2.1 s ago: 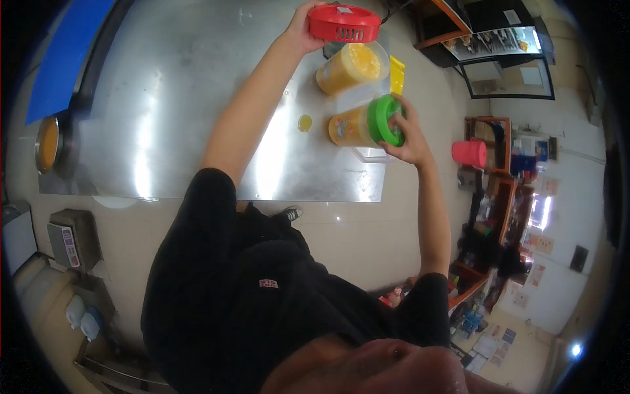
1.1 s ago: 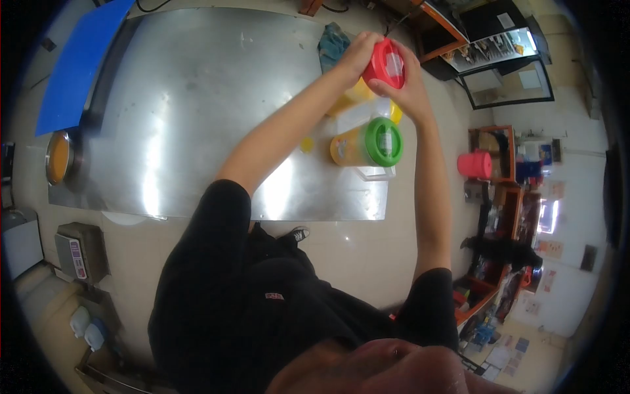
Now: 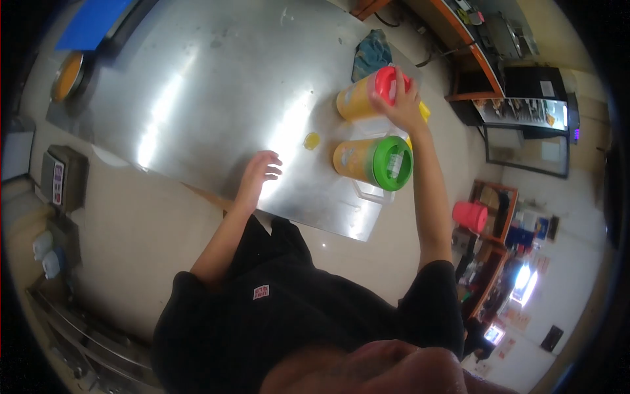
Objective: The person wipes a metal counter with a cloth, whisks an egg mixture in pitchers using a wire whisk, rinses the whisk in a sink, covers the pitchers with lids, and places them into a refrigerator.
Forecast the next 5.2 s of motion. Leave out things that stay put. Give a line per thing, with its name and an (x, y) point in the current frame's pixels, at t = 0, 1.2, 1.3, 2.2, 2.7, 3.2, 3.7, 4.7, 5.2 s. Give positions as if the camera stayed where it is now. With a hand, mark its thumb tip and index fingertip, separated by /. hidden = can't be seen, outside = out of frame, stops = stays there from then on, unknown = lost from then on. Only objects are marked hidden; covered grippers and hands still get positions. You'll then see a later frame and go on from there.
red pitcher lid: (391, 87) (429, 130) (438, 151) (443, 264) (465, 264) (495, 235) (498, 185) hidden hidden
green pitcher lid: (393, 163) (408, 186) (416, 194) (439, 216) (463, 251) (491, 314) (504, 294) (498, 255) (505, 213)
clear pitcher of egg mixture (red-lidded): (360, 99) (460, 158) (467, 171) (464, 266) (484, 264) (527, 267) (527, 221) hidden hidden
clear pitcher of egg mixture (green-lidded): (359, 160) (392, 183) (398, 191) (423, 214) (446, 247) (472, 307) (487, 273) (481, 236) (494, 215)
left hand: (268, 157)/(276, 157) (375, 190)/(364, 199) (380, 195)/(366, 208) (418, 199)/(410, 194) (428, 249)/(423, 257) (452, 330)/(431, 339) (474, 318)/(453, 322) (473, 281)/(453, 289) (480, 221)/(470, 233)
right hand: (373, 97)/(399, 69) (439, 146)/(430, 148) (445, 170)/(436, 171) (447, 278)/(439, 276) (472, 274)/(466, 280) (500, 249)/(493, 248) (503, 198)/(497, 198) (500, 122)/(496, 117) (493, 169)/(483, 160)

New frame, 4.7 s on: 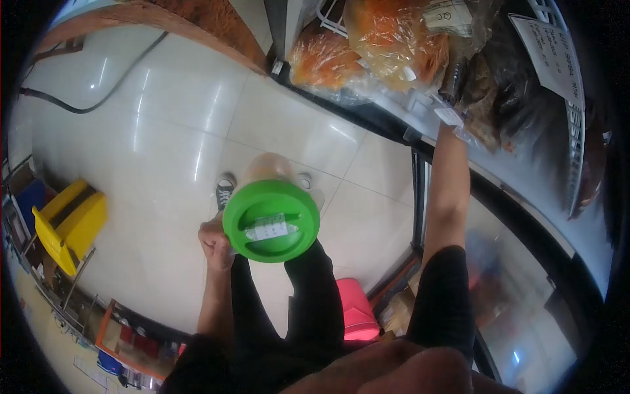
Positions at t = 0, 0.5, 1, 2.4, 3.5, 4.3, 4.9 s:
green pitcher lid: (271, 221) (360, 168) (424, 124) hidden hidden hidden hidden
clear pitcher of egg mixture (green-lidded): (271, 177) (354, 173) (403, 141) hidden hidden hidden hidden
small white paper label: (448, 115) (448, 115) (448, 115) (448, 115) (395, 147) (442, 110) (440, 110)
left hand: (224, 239)/(224, 245) (319, 170)/(304, 189) (396, 116)/(381, 140) (396, 135)/(398, 109) (290, 200)/(294, 197) (293, 195)/(299, 195) (292, 194)/(298, 194)
right hand: (469, 82)/(463, 75) (436, 140)/(425, 125) (342, 304)/(339, 300) (342, 225)/(340, 225) (400, 157)/(403, 151) (442, 113)/(442, 104) (442, 113)/(440, 102)

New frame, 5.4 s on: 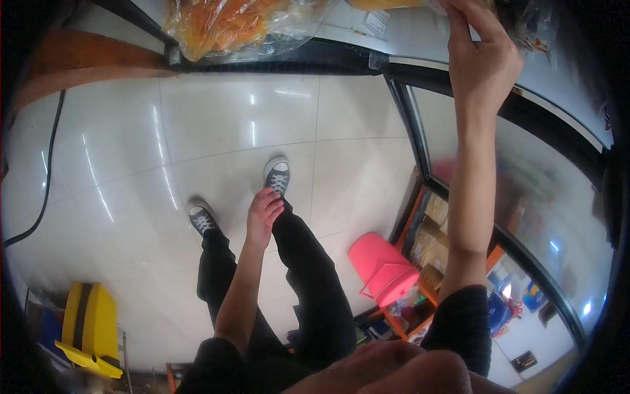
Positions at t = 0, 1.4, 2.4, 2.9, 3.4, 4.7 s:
glass refrigerator door: (522, 187) (522, 187) (522, 187) (522, 187) (522, 187) (553, 207)
left hand: (260, 196)/(270, 190) (255, 195)/(265, 189) (246, 190)/(246, 180) (439, 17)/(431, 14) (420, 5)/(417, 2) (185, 381)/(183, 372)
right hand: (457, 6)/outside (458, 5)/outside (461, 14)/outside (470, 10)/outside (460, 7)/outside (558, 270)/(558, 265)

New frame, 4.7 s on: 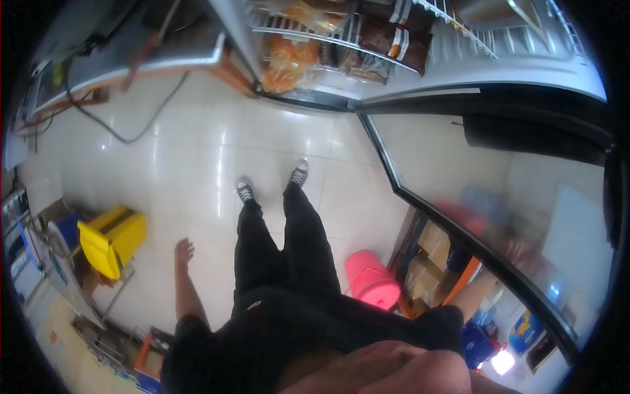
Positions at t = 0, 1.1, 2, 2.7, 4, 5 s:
glass refrigerator door: (492, 192) (457, 249) (364, 241) (352, 157) (354, 158) (378, 183)
white paper label: hidden hidden hidden (351, 84) (276, 84) (331, 51)
left hand: (186, 241)/(188, 239) (228, 307)/(230, 302) (283, 235)/(284, 213) (313, 223)/(315, 208) (311, 221)/(313, 206) (309, 218)/(312, 204)
right hand: (515, 258)/(512, 251) (424, 315)/(430, 291) (232, 184)/(235, 174) (339, 87)/(347, 79) (265, 93)/(263, 88) (323, 48)/(321, 41)

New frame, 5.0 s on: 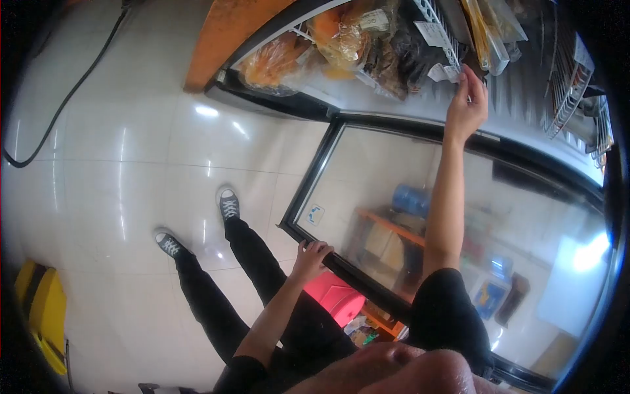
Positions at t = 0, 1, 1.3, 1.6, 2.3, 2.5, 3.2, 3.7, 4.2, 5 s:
glass refrigerator door: (453, 231) (439, 229) (439, 229) (435, 227) (438, 227) (441, 219) (425, 216) (417, 218) (441, 215) (435, 215)
white paper label: (444, 73) (443, 75) (438, 70) (439, 65) (288, 48) (294, 42) (298, 43) (294, 43) (298, 42) (305, 41)
right hand: (465, 76)/(466, 68) (464, 79)/(464, 66) (459, 74)/(462, 65) (456, 74)/(461, 64) (308, 55)/(303, 45) (308, 38)/(305, 29) (314, 43)/(303, 29) (306, 39)/(294, 30) (314, 44)/(306, 30) (315, 48)/(311, 36)

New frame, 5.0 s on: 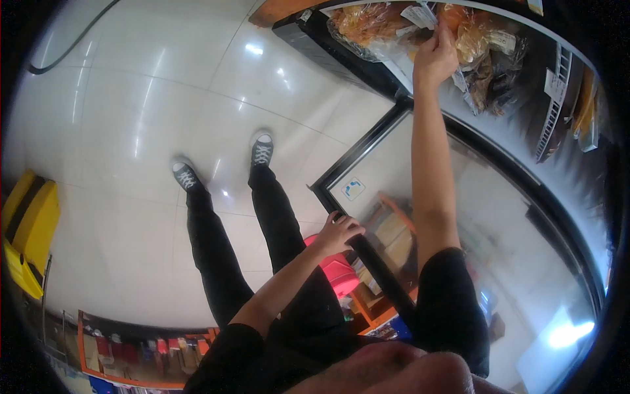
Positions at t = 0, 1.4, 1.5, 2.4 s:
glass refrigerator door: (463, 231) (484, 259) (484, 259) hidden
left hand: (349, 247)/(362, 232) (228, 249)/(223, 238) (179, 275)/(177, 267) (115, 327)/(116, 318)
right hand: (436, 30)/(436, 17) (338, 278)/(331, 273) (361, 281)/(350, 280) (269, 220)/(272, 202)

